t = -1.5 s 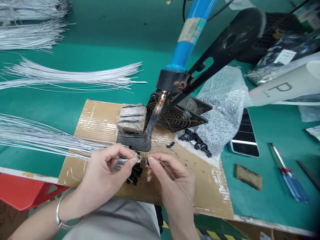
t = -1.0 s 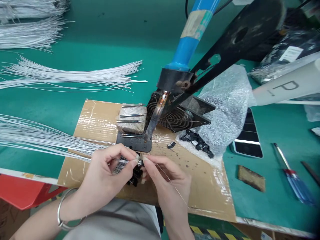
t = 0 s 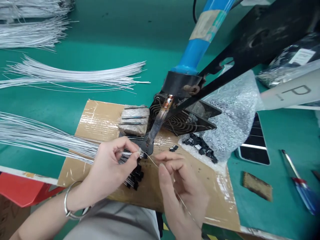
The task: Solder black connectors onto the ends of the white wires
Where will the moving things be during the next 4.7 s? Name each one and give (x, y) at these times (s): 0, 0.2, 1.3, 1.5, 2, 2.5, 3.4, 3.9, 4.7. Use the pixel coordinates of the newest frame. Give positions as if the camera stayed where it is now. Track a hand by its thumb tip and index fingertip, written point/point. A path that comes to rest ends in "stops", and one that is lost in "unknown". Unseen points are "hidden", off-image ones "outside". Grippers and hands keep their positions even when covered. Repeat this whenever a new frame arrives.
small bunch of white wires: (126, 154) (127, 150) (129, 145) stops
small black connector: (145, 155) (147, 151) stops
thin solder wire: (174, 190) (174, 188) (180, 183) (180, 184) (179, 184) (178, 185) (174, 185) (174, 188) (173, 189)
left hand: (137, 153)/(137, 158) (140, 148)/(138, 153) (143, 144)/(141, 149) (142, 144)/(141, 148) stops
right hand: (164, 165)/(163, 179) (157, 165)/(160, 176) (160, 158)/(165, 171) (160, 159)/(165, 172) (159, 159)/(163, 172) (162, 157)/(164, 172) (158, 159)/(161, 171) (156, 159)/(160, 171) (154, 160)/(158, 170)

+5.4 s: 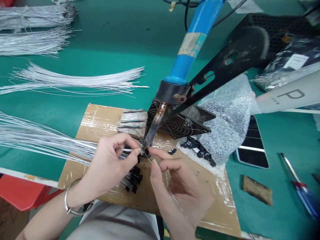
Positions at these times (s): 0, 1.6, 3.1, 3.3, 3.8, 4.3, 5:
thin solder wire: (170, 191) (168, 191) (169, 191) (173, 192) (227, 178) (221, 176) (219, 179)
left hand: (138, 151)/(138, 154) (138, 152)/(137, 154) (139, 151)/(138, 155) (137, 151)/(136, 156) (105, 126)/(110, 122) (106, 93)/(109, 97) (91, 87)/(90, 88)
right hand: (154, 161)/(156, 173) (151, 162)/(153, 170) (149, 162)/(151, 168) (156, 160)/(158, 166) (253, 178)/(212, 163) (236, 170)/(206, 163) (228, 170)/(206, 166)

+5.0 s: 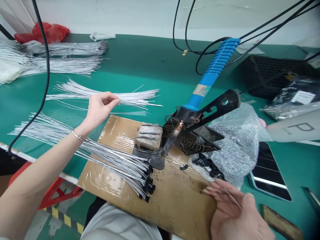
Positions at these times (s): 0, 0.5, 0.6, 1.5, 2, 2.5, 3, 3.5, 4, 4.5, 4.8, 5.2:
thin solder wire: (235, 201) (213, 210) (183, 211) (178, 214) (175, 211) (188, 205) (186, 206) (184, 200) (184, 199) (183, 200) (188, 202) (187, 204)
small bunch of white wires: (102, 100) (90, 128) (94, 136) (118, 167) (137, 181) (139, 174) (140, 175) (141, 178) (141, 177) stops
left hand: (121, 101)/(119, 102) (113, 153)/(108, 159) (119, 160)/(114, 166) (134, 172)/(127, 179) (153, 183)/(152, 193) (157, 178)/(152, 187) (154, 176)/(149, 184) (154, 179)/(150, 188) (153, 177)/(150, 185) (152, 175)/(150, 183) (152, 172)/(149, 178) (153, 173)/(153, 181)
right hand: (244, 192)/(221, 186) (222, 215)/(197, 188) (195, 217)/(184, 185) (160, 188)/(157, 200) (161, 187)/(158, 197) (179, 182)/(164, 179) (160, 181)/(156, 181) (162, 183)/(157, 186) (163, 181)/(157, 183) (163, 179)/(158, 181) (168, 179)/(160, 174) (161, 180)/(158, 180)

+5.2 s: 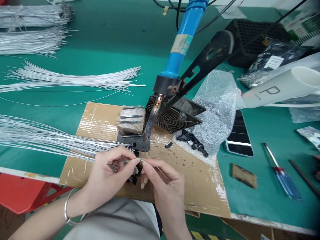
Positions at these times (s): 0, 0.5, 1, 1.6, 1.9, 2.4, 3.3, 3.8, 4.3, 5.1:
thin solder wire: (169, 181) (168, 178) (168, 177) (166, 178) (191, 181) (193, 179) (175, 187) (174, 185) (169, 181) (175, 171)
small bunch of white wires: (125, 162) (125, 162) (125, 162) (125, 161) (123, 160) (124, 160) (125, 161) (125, 159) (126, 151) (128, 142)
small black connector: (167, 146) (167, 146) (167, 146) (167, 146) (170, 144) (162, 149) (143, 161) (145, 160) (144, 151) (146, 143)
left hand: (136, 158)/(136, 166) (135, 161)/(136, 168) (136, 161)/(135, 169) (136, 158)/(135, 165) (134, 157)/(135, 161) (134, 158)/(134, 162) (137, 160)/(138, 167) (137, 158)/(137, 163) (138, 148)/(137, 153) (140, 140)/(139, 143)
right hand: (143, 163)/(141, 163) (144, 165)/(142, 168) (146, 165)/(143, 170) (152, 161)/(145, 161) (168, 144)/(172, 149) (166, 151)/(166, 150) (145, 160)/(142, 156) (162, 158)/(147, 150) (162, 160)/(160, 174) (158, 150)/(161, 163)

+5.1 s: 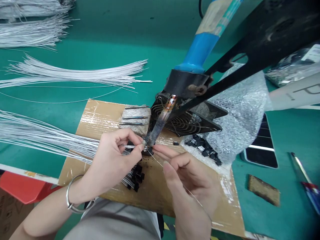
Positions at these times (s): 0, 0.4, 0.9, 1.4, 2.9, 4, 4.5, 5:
thin solder wire: (184, 187) (184, 188) (183, 187) (180, 185) (179, 192) (178, 192) (176, 194) (176, 198)
right hand: (164, 159)/(167, 175) (164, 160)/(167, 175) (162, 159)/(165, 173) (161, 160)/(164, 172) (158, 161)/(162, 174) (159, 159)/(161, 175) (156, 162)/(159, 174) (153, 164)/(158, 174)

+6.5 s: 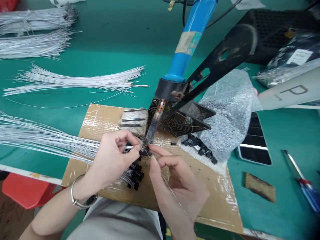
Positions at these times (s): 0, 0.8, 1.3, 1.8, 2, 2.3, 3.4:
thin solder wire: (170, 190) (172, 190) (175, 182) (178, 175) (180, 171) (175, 176) (173, 185)
small bunch of white wires: (127, 147) (128, 148) (121, 155) (118, 160) (111, 168) (112, 170) (127, 154)
small black connector: (146, 149) (147, 150) (139, 157) (137, 159) (132, 167) (132, 168) (146, 155)
flat brown sponge: (259, 187) (259, 187) (197, 167) (159, 154) (143, 149) (140, 153) (151, 152)
left hand: (141, 146)/(139, 149) (141, 147)/(139, 150) (133, 154)/(130, 159) (130, 159)/(127, 166) (126, 169)/(124, 178) (125, 171)/(123, 179) (138, 153)/(136, 158)

